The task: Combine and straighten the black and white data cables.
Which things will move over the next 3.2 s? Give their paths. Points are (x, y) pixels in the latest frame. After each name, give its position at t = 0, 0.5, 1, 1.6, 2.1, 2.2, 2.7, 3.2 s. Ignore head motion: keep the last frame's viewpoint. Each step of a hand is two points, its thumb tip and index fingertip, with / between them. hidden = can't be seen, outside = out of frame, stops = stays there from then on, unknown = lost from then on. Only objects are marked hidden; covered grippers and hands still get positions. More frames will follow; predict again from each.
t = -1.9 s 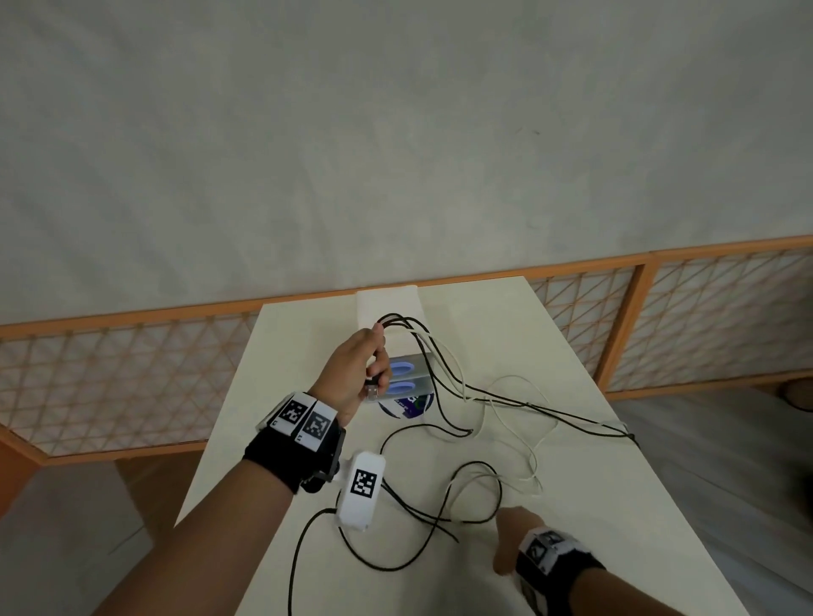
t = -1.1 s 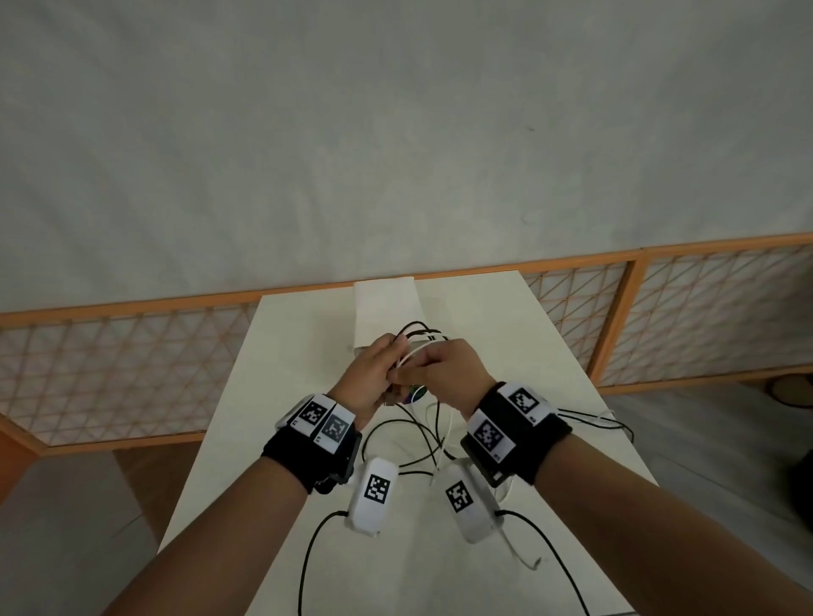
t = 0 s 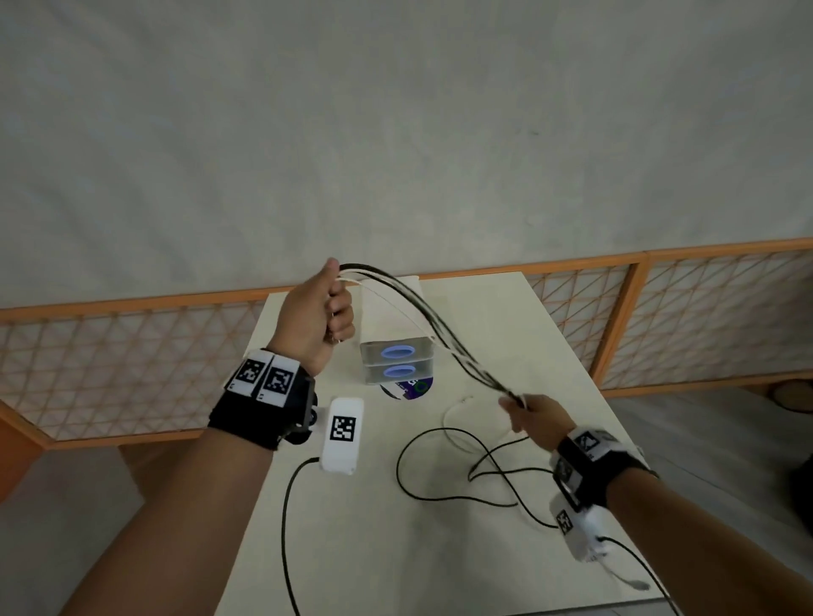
bundle of black and white data cables: (445, 333) (476, 170) (412, 343) (428, 345) (434, 327) (431, 321) (382, 285) (507, 306)
left hand: (330, 256)/(329, 288) (341, 282)/(340, 317) (459, 366)/(436, 388) (439, 378)/(438, 383) (435, 353)/(435, 349) (433, 349)/(427, 348) (402, 287)/(385, 305) (350, 289)/(324, 326)
right hand: (501, 398)/(512, 425) (521, 194)/(522, 214) (434, 404)/(425, 390) (433, 411)/(439, 339) (433, 384)/(433, 332) (429, 381)/(438, 328) (451, 385)/(485, 406) (727, 272)/(746, 316)

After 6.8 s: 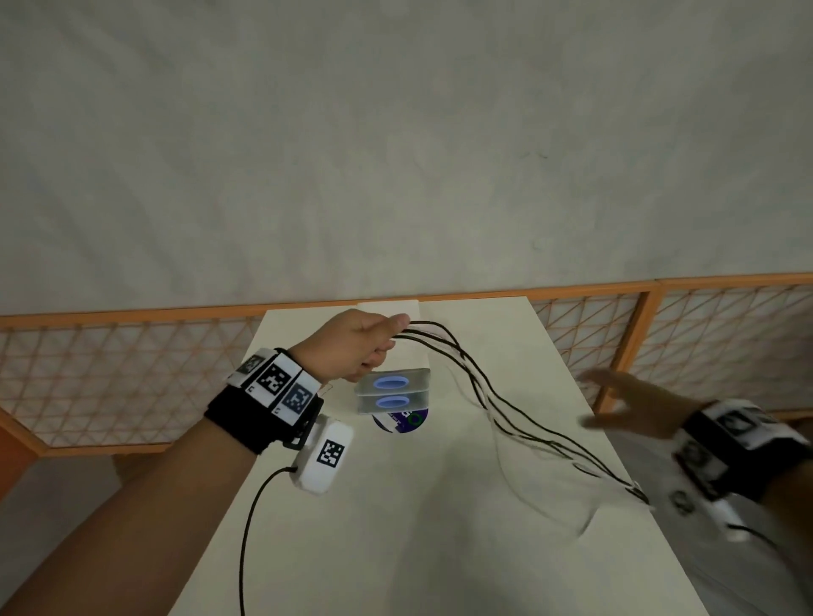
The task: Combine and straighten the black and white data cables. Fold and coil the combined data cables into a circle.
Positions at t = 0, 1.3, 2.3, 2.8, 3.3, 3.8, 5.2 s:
bundle of black and white data cables: (489, 394) (415, 315) (391, 360) (395, 330) (380, 334) (364, 321) (435, 381)
left hand: (408, 315)/(375, 340) (391, 281)/(370, 329) (431, 368)/(431, 385) (411, 323)/(410, 357) (388, 305)/(394, 332) (371, 289)/(377, 315) (451, 365)/(437, 406)
right hand: (570, 434)/(570, 379) (399, 322)/(432, 345) (376, 403)/(385, 422) (383, 389)/(389, 422) (434, 473)/(456, 482) (444, 487)/(459, 510) (427, 341)/(429, 339)

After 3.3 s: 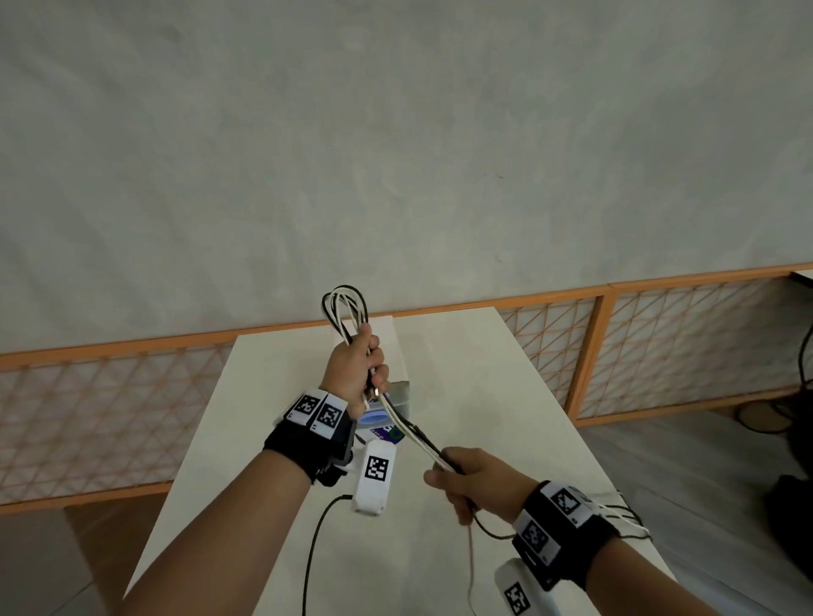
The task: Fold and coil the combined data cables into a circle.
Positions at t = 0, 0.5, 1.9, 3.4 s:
bundle of black and white data cables: (361, 349) (345, 338) (418, 389) (380, 338)
left hand: (367, 322)/(375, 346) (350, 307)/(357, 331) (432, 372)/(422, 413) (404, 345)/(409, 359)
right hand: (422, 479)/(443, 486) (432, 492)/(449, 513) (408, 352)/(409, 350) (374, 273)/(386, 275)

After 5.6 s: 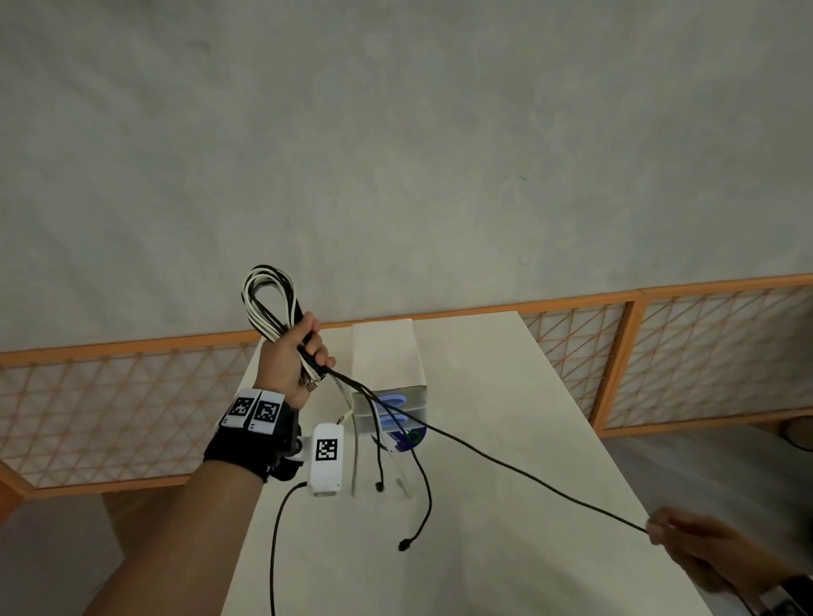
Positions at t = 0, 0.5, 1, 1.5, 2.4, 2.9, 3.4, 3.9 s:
bundle of black and white data cables: (286, 324) (311, 327) (337, 331) (363, 335) (341, 337) (390, 361) (419, 375) (408, 382)

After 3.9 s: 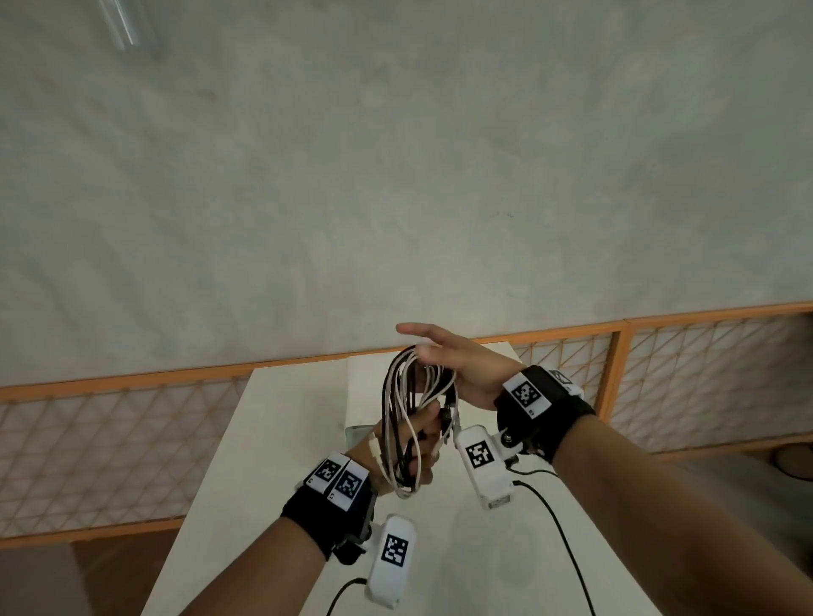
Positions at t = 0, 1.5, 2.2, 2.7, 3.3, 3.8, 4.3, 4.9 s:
bundle of black and white data cables: (409, 417) (438, 409) (391, 350) (350, 365) (448, 444) (382, 390) (335, 370) (425, 441)
left hand: (449, 404)/(434, 431) (477, 423)/(459, 404) (416, 348)/(416, 361) (368, 363)/(362, 369) (462, 452)/(455, 453) (407, 381)/(411, 401) (357, 367)/(358, 372) (439, 454)/(440, 436)
right hand: (404, 348)/(394, 334) (426, 346)/(422, 349) (441, 463)/(440, 481) (492, 572)/(464, 576) (451, 344)/(458, 345) (449, 445)/(421, 412) (461, 560)/(430, 556) (427, 374)/(436, 369)

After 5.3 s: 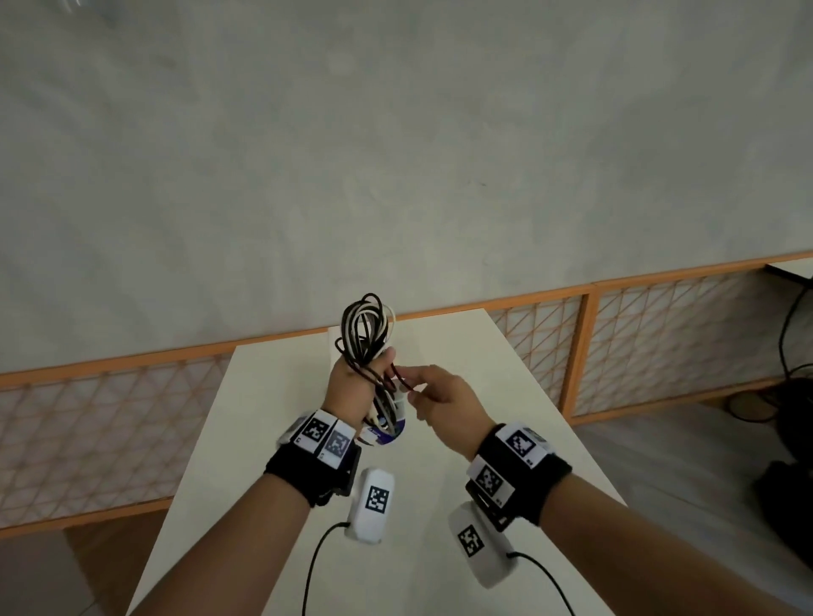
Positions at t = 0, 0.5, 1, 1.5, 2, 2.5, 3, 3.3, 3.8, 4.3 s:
bundle of black and white data cables: (370, 353) (379, 347) (391, 332) (413, 349) (415, 368) (416, 354) (393, 355) (386, 346) (374, 363) (376, 365)
left hand: (394, 350)/(391, 362) (405, 344)/(417, 354) (417, 321)/(431, 330) (438, 340)/(442, 347) (445, 374)/(440, 393) (427, 381)/(423, 394) (381, 287)/(390, 284) (380, 280)/(388, 282) (367, 303)/(373, 313) (352, 311)/(361, 323)
right hand: (414, 391)/(396, 374) (417, 387)/(395, 389) (419, 332)/(399, 354) (396, 367)/(384, 375) (387, 388)/(379, 403) (407, 378)/(399, 400) (376, 389)/(386, 406) (366, 396)/(379, 399) (358, 410)/(375, 400) (362, 402)/(386, 373)

